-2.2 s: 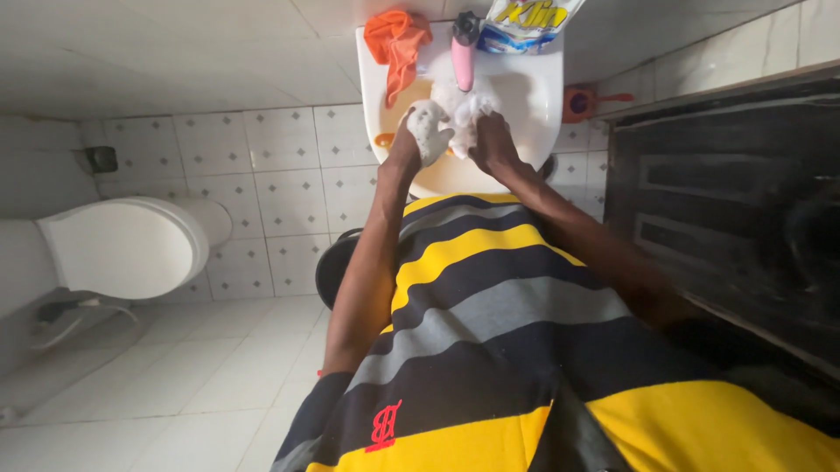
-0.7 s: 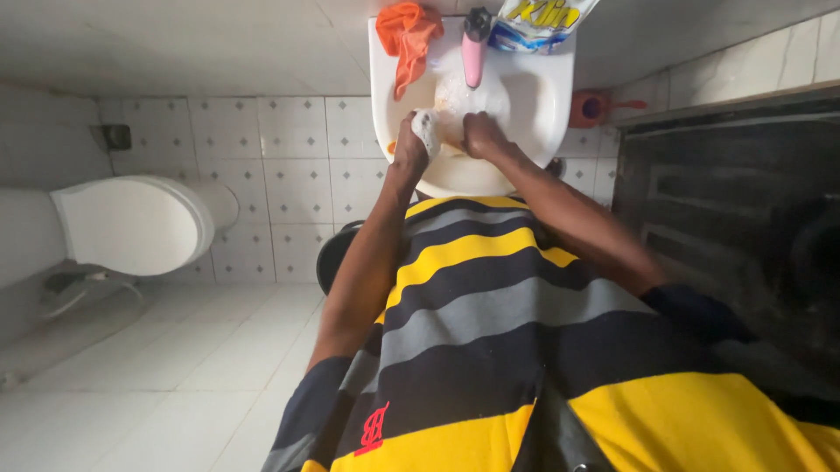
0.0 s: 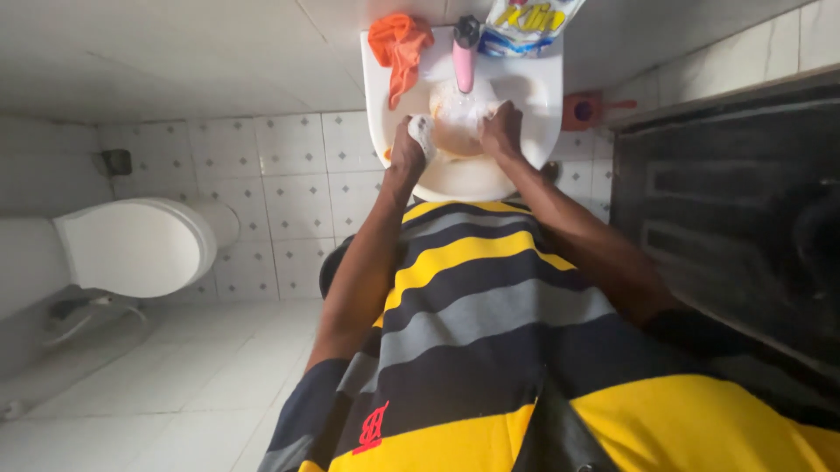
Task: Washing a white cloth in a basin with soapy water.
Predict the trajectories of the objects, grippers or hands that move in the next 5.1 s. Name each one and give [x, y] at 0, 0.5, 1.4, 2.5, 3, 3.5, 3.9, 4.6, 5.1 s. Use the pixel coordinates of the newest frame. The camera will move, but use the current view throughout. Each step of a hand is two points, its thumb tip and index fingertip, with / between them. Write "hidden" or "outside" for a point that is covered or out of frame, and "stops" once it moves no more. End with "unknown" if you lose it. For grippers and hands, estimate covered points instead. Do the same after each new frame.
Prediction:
white cloth: [467, 109] [465, 107] [457, 109] [456, 124] [519, 90] [462, 118] [460, 116] stops
left hand: [411, 117]/[429, 118] [429, 135]/[428, 127] [421, 132]/[418, 125] [420, 136]/[414, 125] [421, 131]/[416, 119] [427, 143]/[412, 117] [419, 140]/[413, 129] [410, 137]/[404, 128] [415, 142]/[411, 137]
right hand: [481, 114]/[496, 108] [462, 145]/[469, 137] [457, 136]/[463, 129] [468, 138]/[468, 126] [553, 122]/[553, 80] [471, 146]/[471, 136] [461, 140]/[462, 137] [454, 149]/[458, 140] [453, 136]/[458, 134]

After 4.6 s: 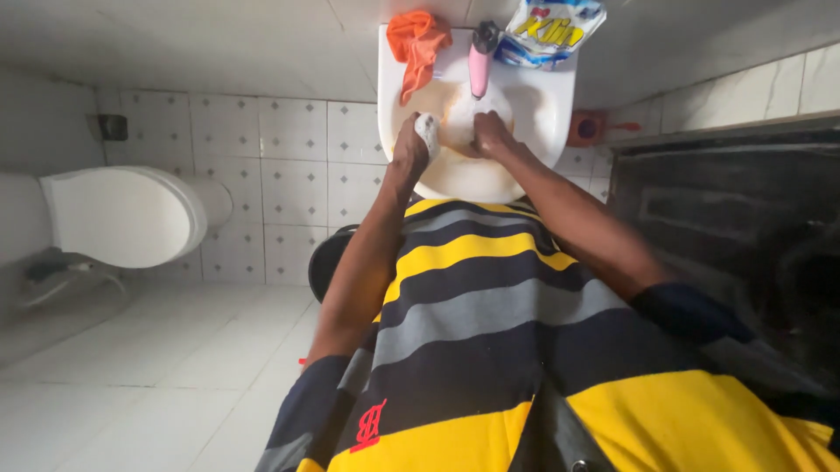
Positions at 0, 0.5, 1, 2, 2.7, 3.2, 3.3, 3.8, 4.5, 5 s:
white cloth: [474, 114] [472, 116] [474, 119] [497, 122] [574, 73] [553, 98] [545, 111] [486, 116] [500, 116] [466, 117]
left hand: [429, 129]/[424, 120] [436, 134]/[431, 128] [436, 136]/[430, 123] [443, 127]/[445, 114] [470, 143]/[473, 120] [479, 142]/[471, 126] [482, 139]/[469, 124] [483, 76]/[481, 95] [483, 81]/[473, 99] [466, 70]/[471, 91]
right hand: [471, 145]/[476, 137] [469, 133]/[474, 131] [470, 143]/[478, 131] [512, 141]/[517, 108] [645, 88]/[676, 34] [604, 73]/[619, 40] [603, 76]/[616, 51] [498, 124]/[511, 101] [546, 76]/[540, 76] [463, 131]/[460, 121]

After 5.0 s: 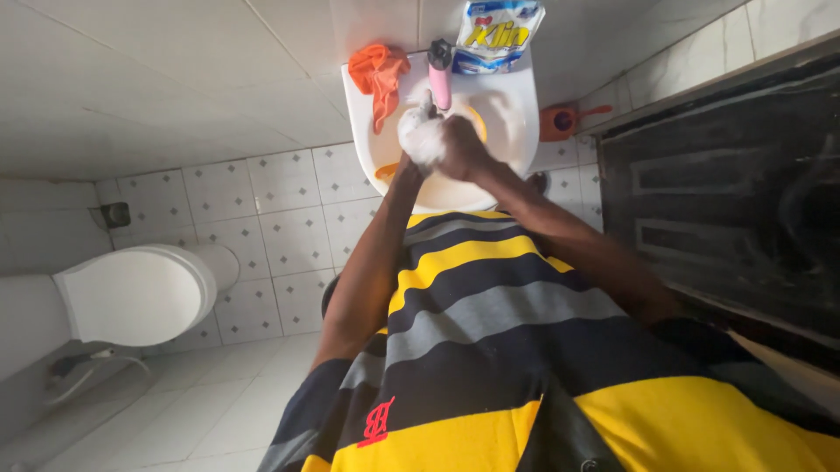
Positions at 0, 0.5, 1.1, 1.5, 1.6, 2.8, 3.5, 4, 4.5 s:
white cloth: [428, 136] [441, 122] [442, 124] [443, 124] [430, 131] [434, 133] [436, 133] [447, 131] [463, 128]
left hand: [418, 94]/[428, 112] [427, 100]/[437, 114] [436, 101]/[444, 114] [419, 100]/[434, 109] [412, 100]/[426, 111] [427, 104]/[441, 105] [425, 97]/[442, 105] [447, 117]/[446, 112] [434, 107]/[422, 111]
right hand: [426, 151]/[422, 142] [448, 127]/[456, 112] [452, 130]/[459, 121] [455, 119]/[463, 99] [444, 139]/[447, 128] [425, 145]/[425, 131] [431, 139]/[438, 132] [467, 95]/[475, 100] [490, 91]/[491, 86]

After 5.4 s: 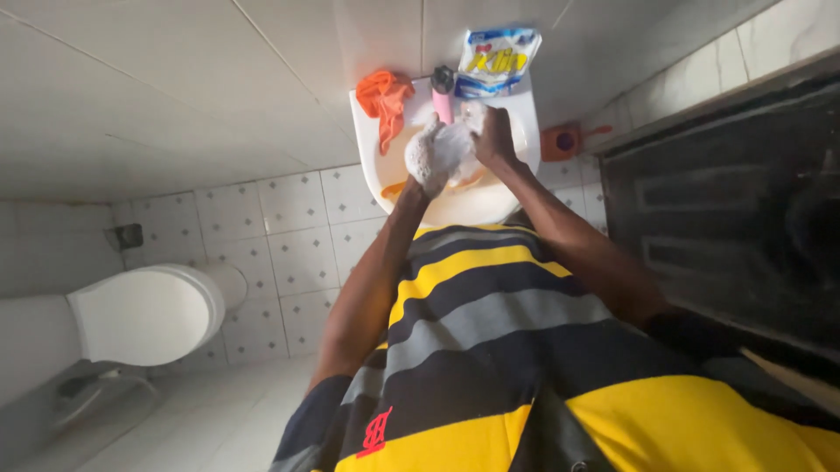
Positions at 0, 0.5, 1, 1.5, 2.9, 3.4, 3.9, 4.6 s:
white cloth: [454, 142] [464, 139] [457, 148] [448, 151] [447, 146] [461, 150] [455, 148] [472, 153]
left hand: [433, 117]/[455, 124] [440, 115]/[456, 121] [445, 121]/[456, 131] [444, 123]/[448, 136] [438, 111]/[449, 116] [436, 115]/[451, 130] [447, 135]/[455, 136] [463, 154]/[454, 161]
right hand: [468, 134]/[472, 115] [481, 109]/[476, 116] [464, 149]/[468, 134] [452, 157]/[450, 138] [446, 141]/[440, 136] [479, 123]/[477, 112] [450, 155]/[458, 140] [477, 90]/[484, 107]

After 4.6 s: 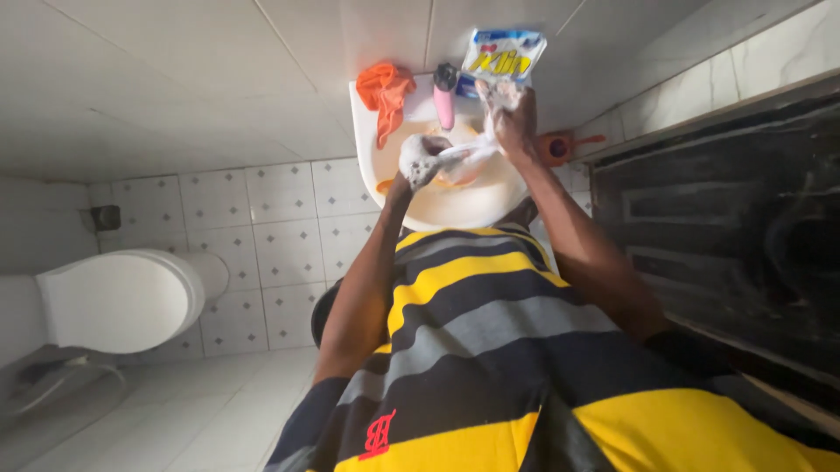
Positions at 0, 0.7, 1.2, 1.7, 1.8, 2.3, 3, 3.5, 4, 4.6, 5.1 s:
white cloth: [472, 149] [439, 141] [447, 139] [443, 142] [434, 145] [467, 140] [470, 121] [462, 137] [467, 157] [463, 171] [443, 177]
left hand: [463, 150]/[453, 156] [452, 127]/[459, 135] [437, 132]/[447, 128] [456, 148]/[452, 135] [456, 142]/[455, 133] [448, 133]/[436, 141] [404, 131]/[410, 124] [414, 136]/[416, 132] [453, 138]/[462, 146] [456, 178]/[451, 162] [458, 191]/[451, 174]
right hand: [480, 85]/[487, 102] [440, 146]/[440, 132] [441, 145]/[445, 130] [438, 143]/[442, 132] [438, 151]/[440, 136] [504, 127]/[515, 110] [514, 90]/[512, 99] [502, 95]/[494, 98] [467, 151]/[478, 131] [473, 161]/[473, 149] [448, 170]/[447, 147]

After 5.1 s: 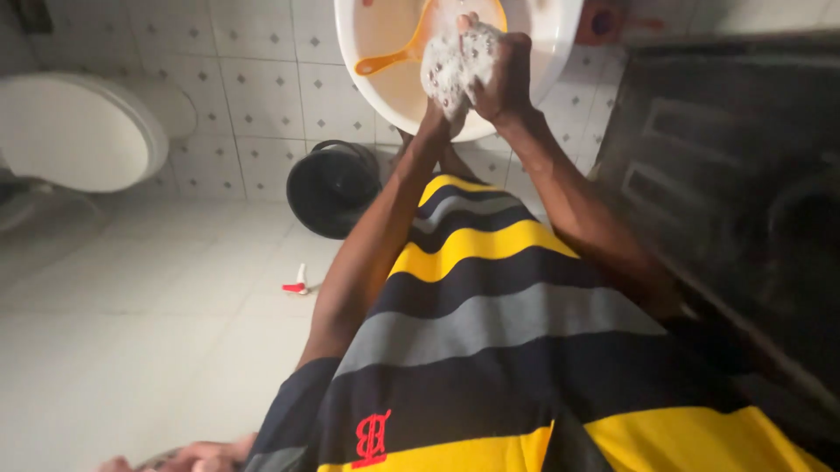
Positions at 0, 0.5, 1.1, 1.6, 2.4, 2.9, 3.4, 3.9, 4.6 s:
white cloth: [462, 59] [470, 68] [525, 32] [505, 38] outside outside outside outside outside
left hand: [475, 78]/[470, 54] [474, 53]/[471, 28] [482, 41]/[470, 50] [431, 54]/[429, 72] outside outside outside outside outside
right hand: [474, 57]/[478, 21] [492, 57]/[511, 26] outside [569, 34]/outside [426, 14]/outside outside outside outside outside

